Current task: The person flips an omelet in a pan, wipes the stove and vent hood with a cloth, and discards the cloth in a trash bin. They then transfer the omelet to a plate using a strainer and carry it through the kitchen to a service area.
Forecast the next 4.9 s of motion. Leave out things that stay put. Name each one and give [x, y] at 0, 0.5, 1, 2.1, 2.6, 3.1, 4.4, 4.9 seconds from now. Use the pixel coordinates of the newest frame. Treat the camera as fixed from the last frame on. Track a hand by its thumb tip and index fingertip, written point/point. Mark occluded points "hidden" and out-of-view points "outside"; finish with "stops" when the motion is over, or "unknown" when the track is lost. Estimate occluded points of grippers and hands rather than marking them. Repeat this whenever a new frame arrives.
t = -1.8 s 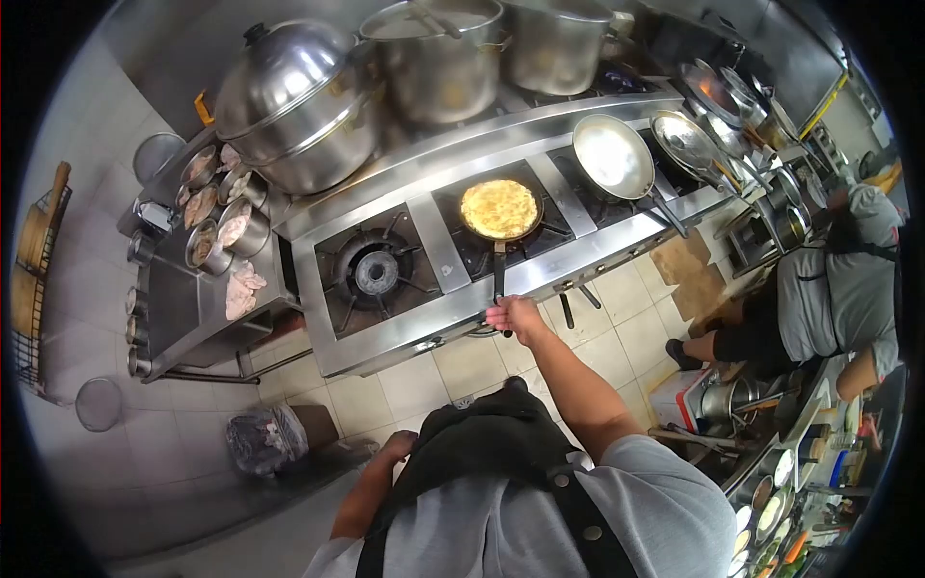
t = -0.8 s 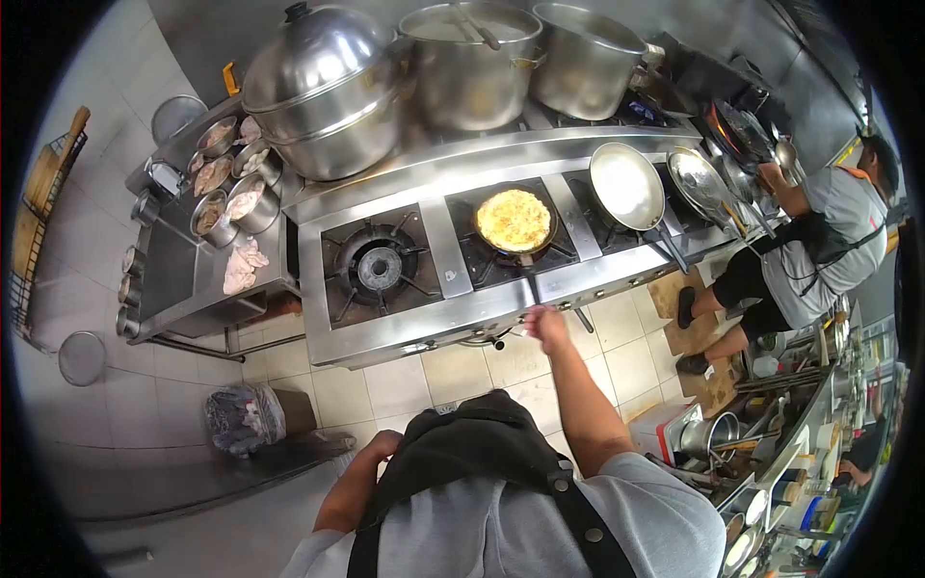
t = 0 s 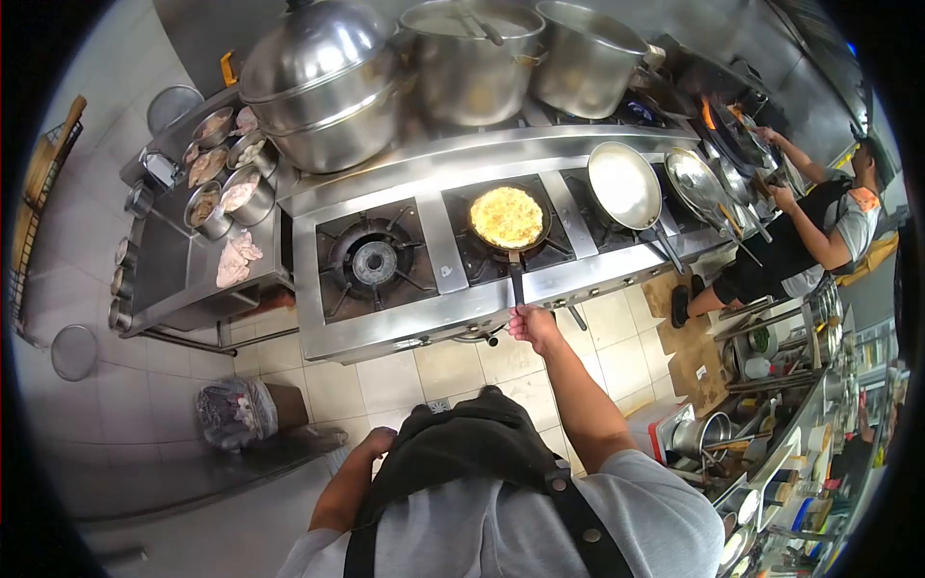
small black frying pan: [509, 221] [512, 220] [513, 221] [509, 225] [357, 258] [149, 258] [147, 238] [162, 250]
round yellow omelet: [506, 217] [509, 215] [509, 219] [509, 222] [358, 253] [148, 256] [142, 228] [162, 249]
left hand: [398, 439]/[399, 438] [396, 445]/[395, 444] [402, 445]/[399, 445] [306, 469]/[302, 453] [257, 489]/[251, 467] [183, 430]/[186, 413] [166, 422]/[178, 424] [173, 410]/[180, 409]
right hand: [520, 303]/[512, 309] [511, 305]/[505, 313] [518, 304]/[511, 313] [490, 278]/[483, 284] [364, 333]/[366, 349] [158, 290]/[161, 293] [153, 246]/[154, 251] [165, 267]/[167, 272]

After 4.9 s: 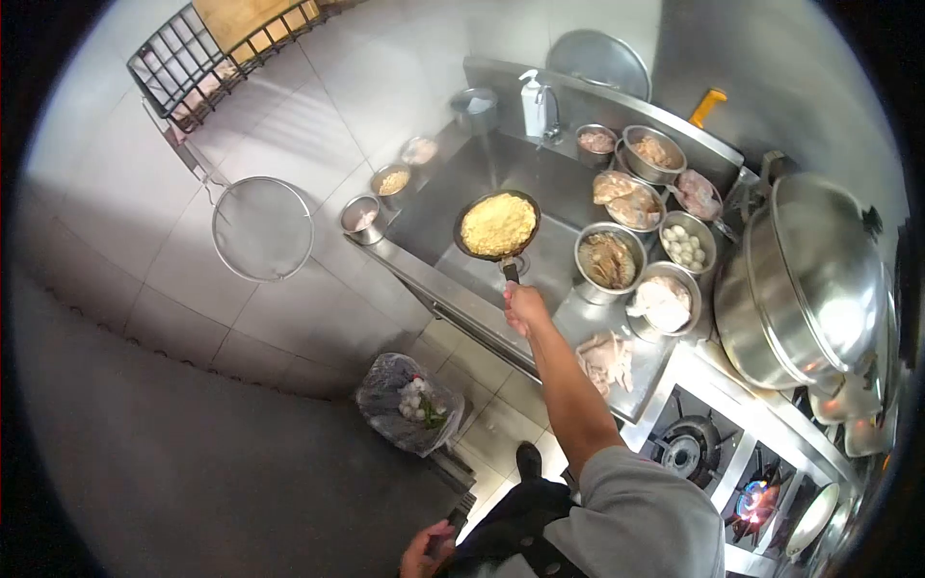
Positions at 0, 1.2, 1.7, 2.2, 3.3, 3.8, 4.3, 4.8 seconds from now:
small black frying pan: [497, 227] [759, 516] [762, 506] stops
round yellow omelet: [497, 224] [760, 511] [762, 504] stops
wooden chopstick: hidden hidden hidden hidden [785, 555] [772, 530] [771, 540] [763, 544]
wooden chopstick: hidden hidden hidden hidden [796, 555] [787, 533] [784, 542] [783, 547]
left hand: [448, 540]/[446, 525] outside [725, 574]/[725, 575] [726, 572]/[724, 573] [759, 559]/[756, 553] [750, 524]/[749, 522] [749, 537]/[745, 533] [737, 544]/[737, 538]
right hand: [510, 280]/[509, 292] [725, 566]/[717, 573] unknown

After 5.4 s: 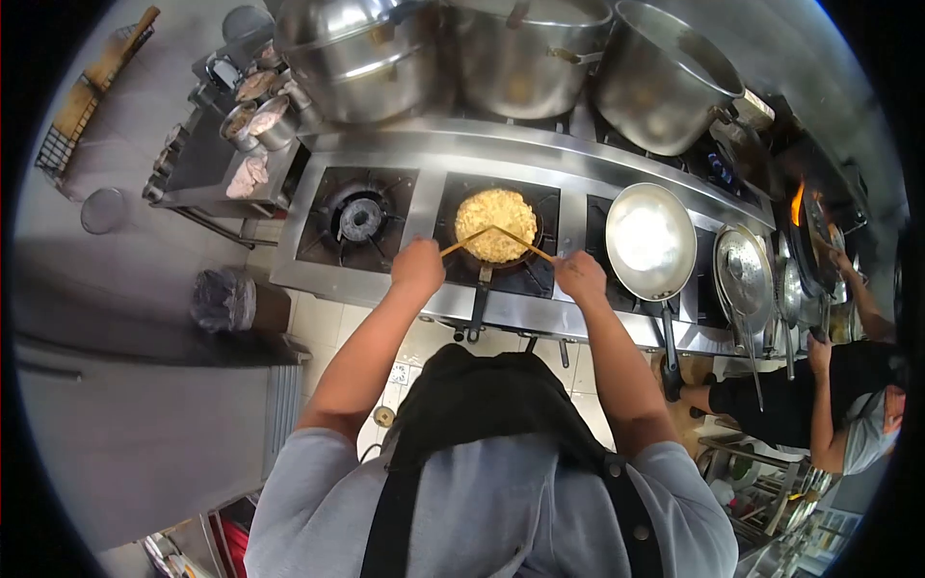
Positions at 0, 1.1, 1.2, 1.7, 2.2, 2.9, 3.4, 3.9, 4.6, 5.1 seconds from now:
wooden chopstick: [464, 241] [473, 235] [480, 226] [458, 214] [446, 235] [459, 257] [474, 248] [435, 247] [724, 289] hidden
wooden chopstick: [525, 243] [547, 243] [550, 232] [526, 219] [528, 235] [535, 258] [548, 253] [544, 264] [728, 292] hidden
left hand: [434, 259]/[427, 252] [439, 250]/[439, 248] [446, 245]/[446, 241] [438, 228]/[437, 230] [426, 242]/[426, 242] [427, 266]/[424, 262] [442, 253]/[440, 246] [408, 253]/[406, 252] [666, 360]/[661, 328] [370, 419]/[362, 408]
right hand: [557, 257]/[569, 268] [580, 259]/[592, 270] [578, 252]/[590, 263] [562, 245]/[572, 254] [562, 249]/[575, 257] [572, 268]/[583, 272] [587, 264]/[592, 266] [576, 291]/[586, 303] [697, 307]/[695, 304] [730, 267]/[736, 265]

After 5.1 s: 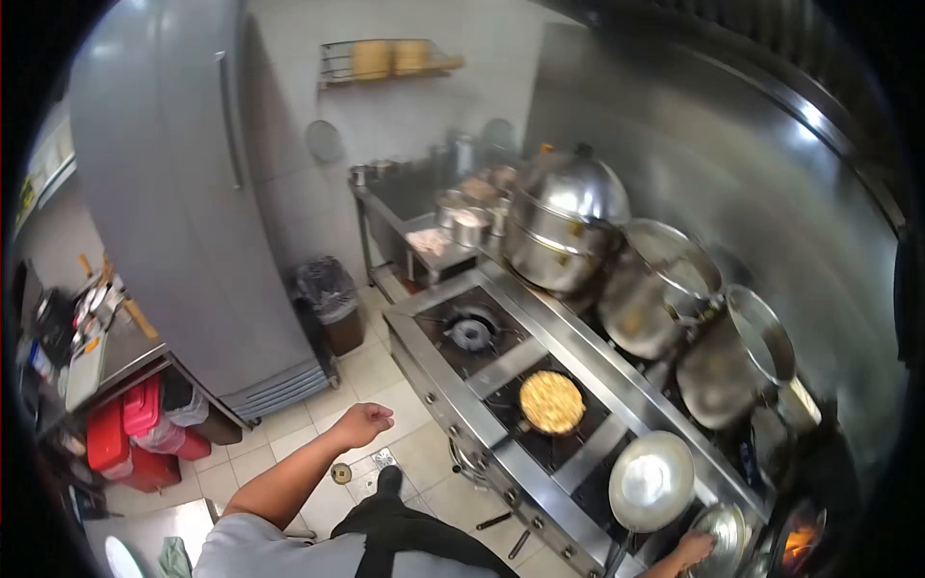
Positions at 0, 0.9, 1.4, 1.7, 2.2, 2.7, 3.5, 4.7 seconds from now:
rectangular metal grease cup: hidden outside outside outside outside [358, 51] [326, 222] [316, 264]
left hand: [390, 418]/[389, 412] [207, 233]/[209, 231] [200, 213]/[200, 212] [201, 214]/[200, 211] [202, 216]/[200, 210] [205, 220]/[204, 214] [218, 214]/[204, 206] [211, 239]/[200, 231]
right hand: [703, 526]/[709, 529] outside outside outside outside [312, 52]/[326, 55] [322, 223]/[326, 210] [317, 261]/[318, 256]

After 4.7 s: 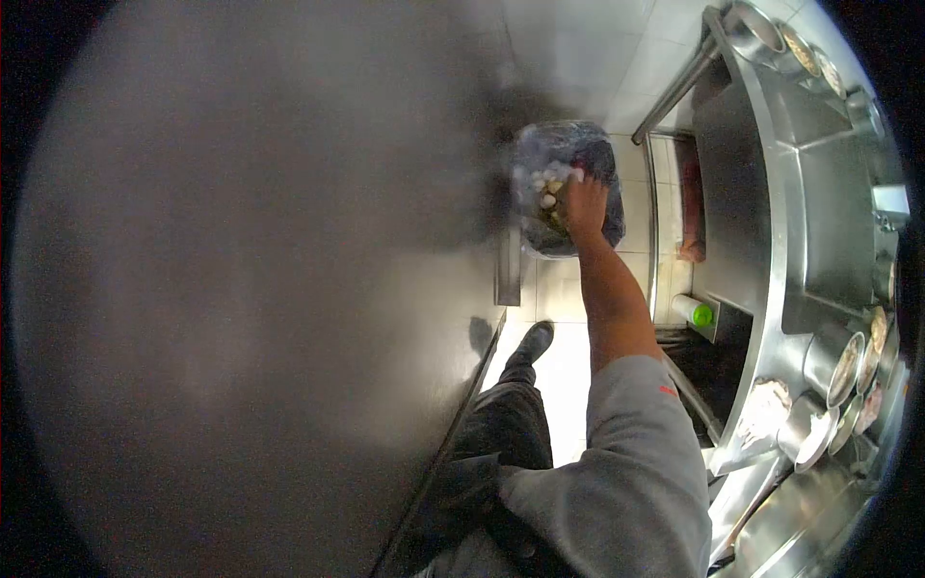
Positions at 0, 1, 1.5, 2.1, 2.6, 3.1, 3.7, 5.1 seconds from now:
rectangular metal grease cup: [562, 198] [554, 222] [620, 264] [468, 561] [186, 467] [128, 422] [121, 376] [107, 320]
left hand: [250, 513]/[224, 532] [243, 501]/[215, 521] [239, 523]/[210, 538] [270, 525]/[258, 519] [311, 509]/[304, 503] [289, 488]/[291, 485] [176, 412]/[176, 408] [111, 269]/[117, 261]
right hand: [567, 191]/[575, 175] [556, 225]/[553, 215] [609, 280]/[653, 254] [458, 570]/[493, 561] [196, 481]/[179, 453] [134, 428]/[121, 410] [123, 385]/[116, 364] [107, 324]/[110, 323]

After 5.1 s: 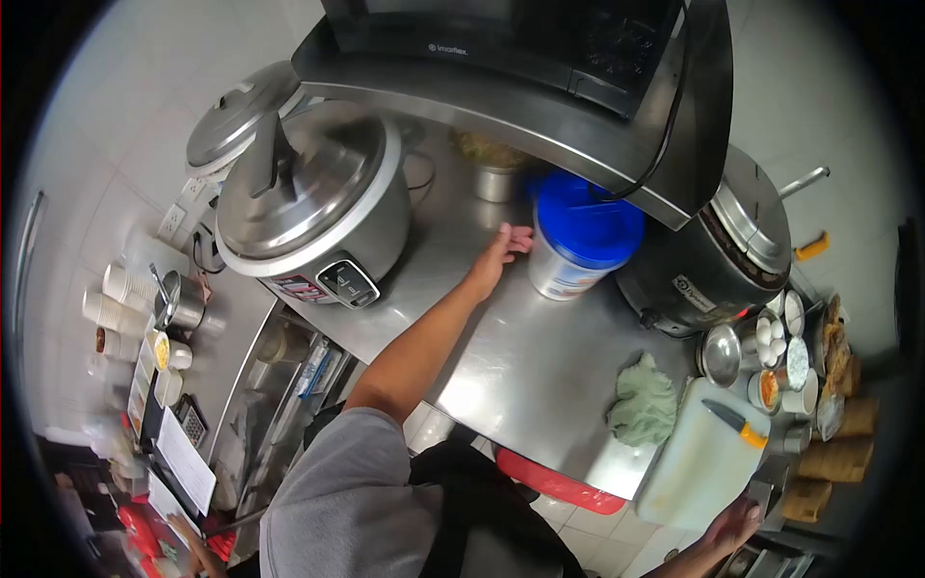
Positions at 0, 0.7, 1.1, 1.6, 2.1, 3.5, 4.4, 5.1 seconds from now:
rectangular metal grease cup: [756, 499] [735, 506] [742, 473] [722, 512] [713, 531] [707, 563] outside hidden
steel bowl of shredded vegetables: [491, 147] [490, 173] [467, 261] [486, 262] [486, 262] [486, 262] hidden hidden
white paper napkin: hidden hidden [493, 157] hidden hidden [563, 321] outside outside
left hand: [500, 216]/[522, 223] [466, 193]/[466, 187] [441, 290]/[442, 286] [519, 139]/[513, 129] [516, 142]/[512, 132] [532, 309]/[540, 289] outside outside
right hand: [755, 508]/[744, 507] [723, 532]/[728, 513] [725, 501]/[739, 476] [708, 532]/[724, 519] [700, 549]/[717, 539] [697, 577]/[708, 568] unknown

